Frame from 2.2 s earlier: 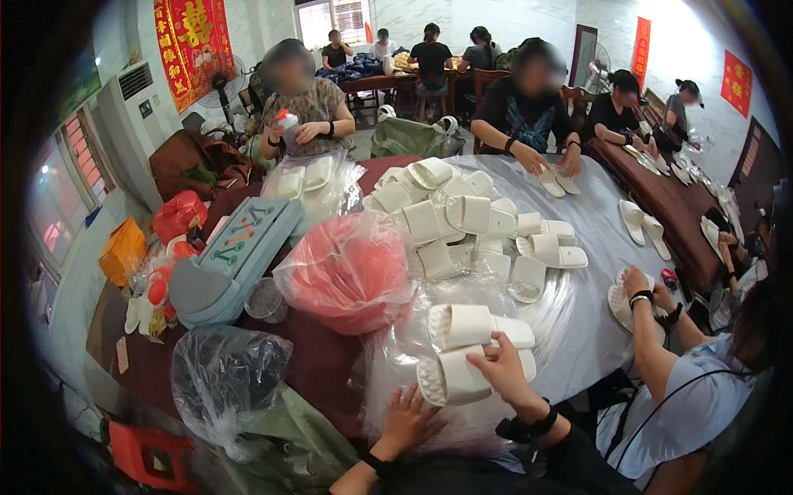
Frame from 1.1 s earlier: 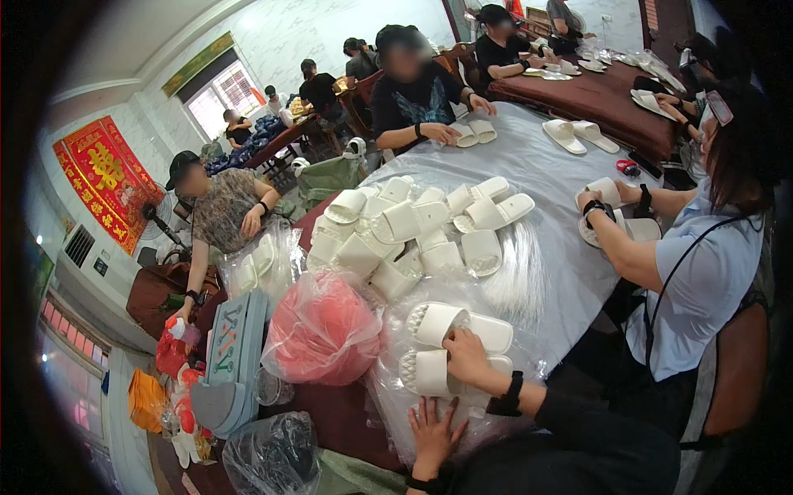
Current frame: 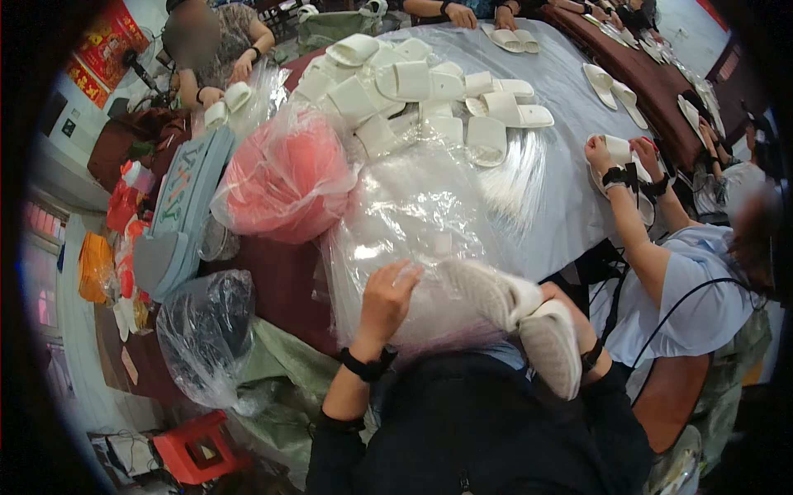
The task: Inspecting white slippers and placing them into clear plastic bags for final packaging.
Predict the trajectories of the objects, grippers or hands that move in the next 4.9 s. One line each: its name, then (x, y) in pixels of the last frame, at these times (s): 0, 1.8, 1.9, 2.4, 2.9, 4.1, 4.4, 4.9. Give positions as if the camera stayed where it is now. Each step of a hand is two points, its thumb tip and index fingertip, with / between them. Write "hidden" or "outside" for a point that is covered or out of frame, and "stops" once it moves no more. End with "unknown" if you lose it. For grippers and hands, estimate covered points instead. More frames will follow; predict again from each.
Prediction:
pair of white slippers: (523, 319) (478, 284) (476, 281) (466, 278) (455, 259) (447, 242) (457, 237) (446, 242)
clear plastic bag: (415, 241) (412, 240) (409, 237) (417, 238) (418, 236) (422, 234) (443, 237) (435, 238)
left hand: (415, 285)/(419, 273) (439, 301)/(438, 280) (437, 303)/(436, 280) (444, 308)/(448, 295) (444, 305)/(447, 297) (463, 330)/(472, 321) (482, 355)/(490, 348) (405, 282)/(365, 258)
right hand: (534, 322)/(523, 313) (469, 306)/(472, 296) (466, 303)/(469, 289) (463, 301)/(462, 288) (449, 279)/(449, 258) (453, 261)/(455, 246) (461, 249)/(466, 233) (456, 253)/(454, 237)

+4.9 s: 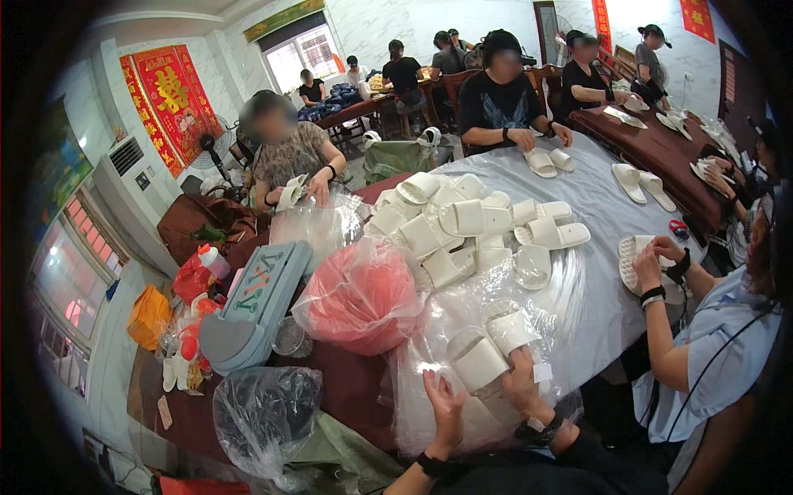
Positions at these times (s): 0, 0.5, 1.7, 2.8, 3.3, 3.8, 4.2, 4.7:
pair of white slippers: (498, 355) (497, 351) (482, 348) (474, 347) (473, 344) (473, 348) (470, 338) (463, 352)
clear plastic bag: (489, 353) (489, 352) (482, 357) (481, 357) (476, 359) (481, 361) (486, 355) (479, 368)
left hand: (462, 389)/(427, 370) (467, 386)/(458, 370) (466, 393)/(472, 384) (468, 403)/(477, 381) (473, 399)/(479, 380) (470, 402)/(476, 384) (473, 392)/(478, 374) (466, 406)/(468, 384)
right hand: (507, 365)/(505, 351) (494, 357)/(503, 349) (474, 399)/(469, 374) (494, 397)/(490, 371) (508, 380)/(504, 364) (513, 436)/(500, 424) (708, 415)/(727, 325) unknown

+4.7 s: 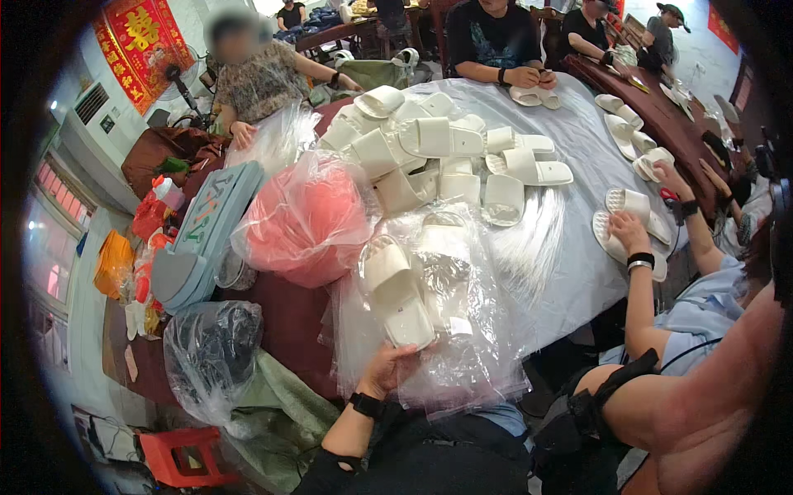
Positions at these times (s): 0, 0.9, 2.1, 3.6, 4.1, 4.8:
pair of white slippers: (419, 282) (428, 273) (417, 276) (415, 282) (423, 286) (429, 325)
clear plastic bag: (436, 303) (444, 291) (420, 291) (419, 296) (424, 303) (426, 328)
left hand: (418, 348)/(423, 321) (424, 334)/(432, 312) (422, 333)/(431, 323) (411, 330)/(425, 324) (431, 347)/(446, 334) (428, 440)/(442, 419)

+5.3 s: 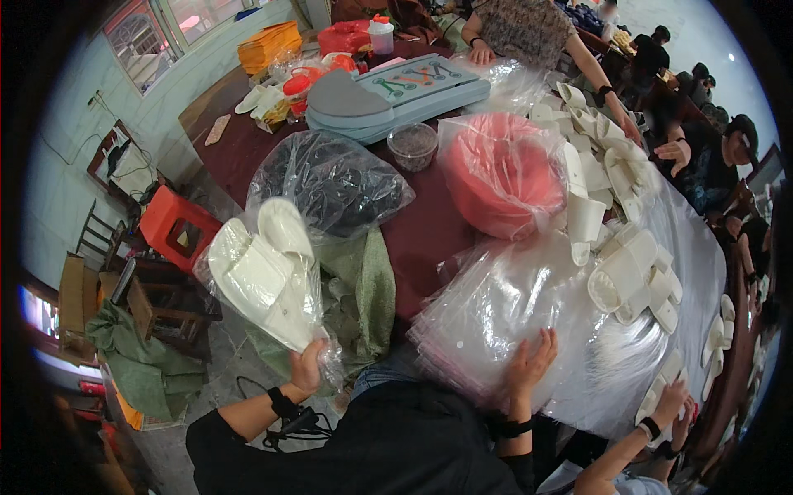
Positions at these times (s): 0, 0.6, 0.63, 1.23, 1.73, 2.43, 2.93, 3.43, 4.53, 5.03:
pair of white slippers: (270, 272) (309, 288) (308, 284) hidden hidden hidden hidden hidden hidden hidden
clear plastic bag: (270, 282) (309, 292) (308, 289) hidden hidden hidden hidden hidden hidden hidden
pair of white slippers: (601, 241) (601, 241) (601, 241) (601, 241) (601, 241) (601, 241) (599, 244) (598, 234) (564, 276) (564, 278)
left hand: (317, 340)/(323, 336) (311, 303)/(317, 307) (313, 295)/(319, 301) (336, 283)/(335, 277) (344, 276)/(333, 277) (483, 352)/(505, 332) (481, 352)/(501, 333) (479, 347)/(498, 328) (289, 134)/(292, 126) (268, 149)/(265, 144)
right hand: (528, 342)/(544, 331) (519, 347)/(537, 336) (519, 346)/(537, 336) (515, 340)/(533, 331) (513, 337)/(532, 328) (517, 339)/(534, 326) (574, 301)/(580, 288) (579, 295)/(587, 283) (494, 364)/(497, 346) (490, 351)/(489, 331)

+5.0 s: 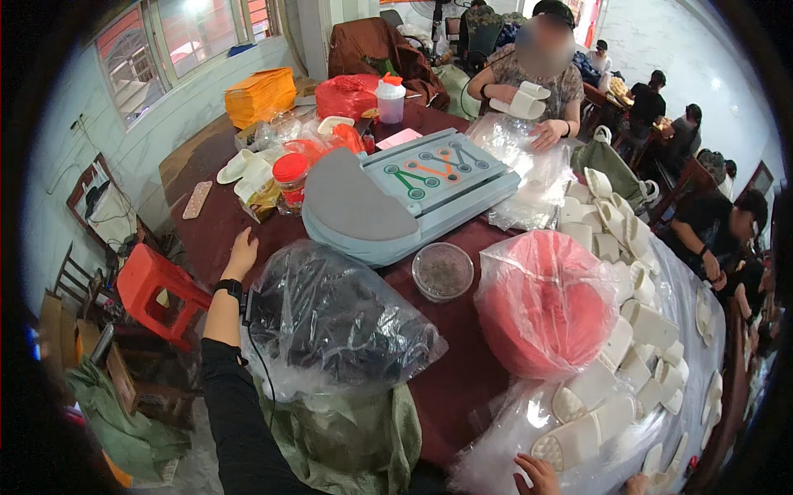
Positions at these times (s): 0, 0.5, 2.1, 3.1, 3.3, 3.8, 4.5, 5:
white paper tissue: (253, 181) (253, 181) (266, 123) hidden hidden hidden outside outside
left hand: (255, 241)/(251, 232) (257, 236)/(259, 219) (248, 145)/(245, 132) unknown

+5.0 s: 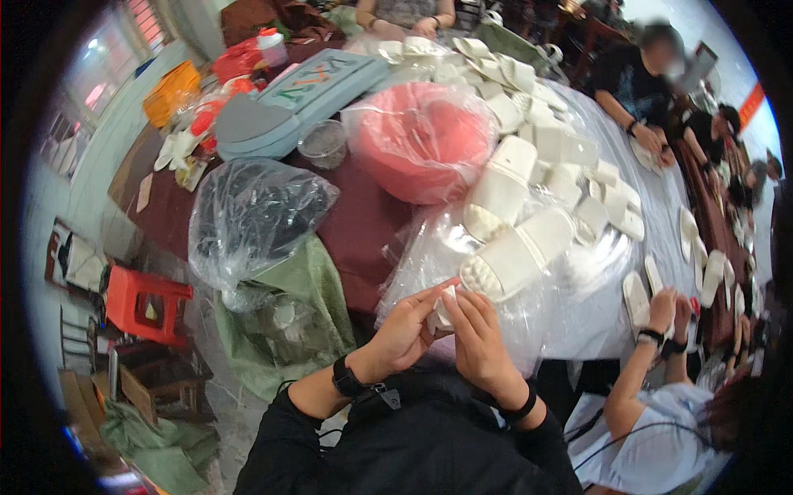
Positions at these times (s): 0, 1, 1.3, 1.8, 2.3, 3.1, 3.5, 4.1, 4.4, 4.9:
white paper tissue: (444, 309) (343, 230) (365, 208) (366, 205) (379, 357) hidden hidden hidden hidden hidden
left hand: (440, 295)/(461, 284) (343, 228)/(342, 221) (361, 208)/(362, 203) (361, 212)/(364, 199) (376, 354)/(380, 354) (364, 341)/(364, 337) (354, 333)/(358, 328) (326, 472)/(372, 450) unknown
right hand: (460, 329)/(449, 299) (427, 333)/(423, 310) (430, 337)/(427, 317) (433, 339)/(429, 322) (490, 327)/(484, 318) (484, 340)/(479, 330) (468, 341)/(467, 329) (480, 352)/(474, 334) (465, 367)/(458, 350) (463, 368)/(456, 353)

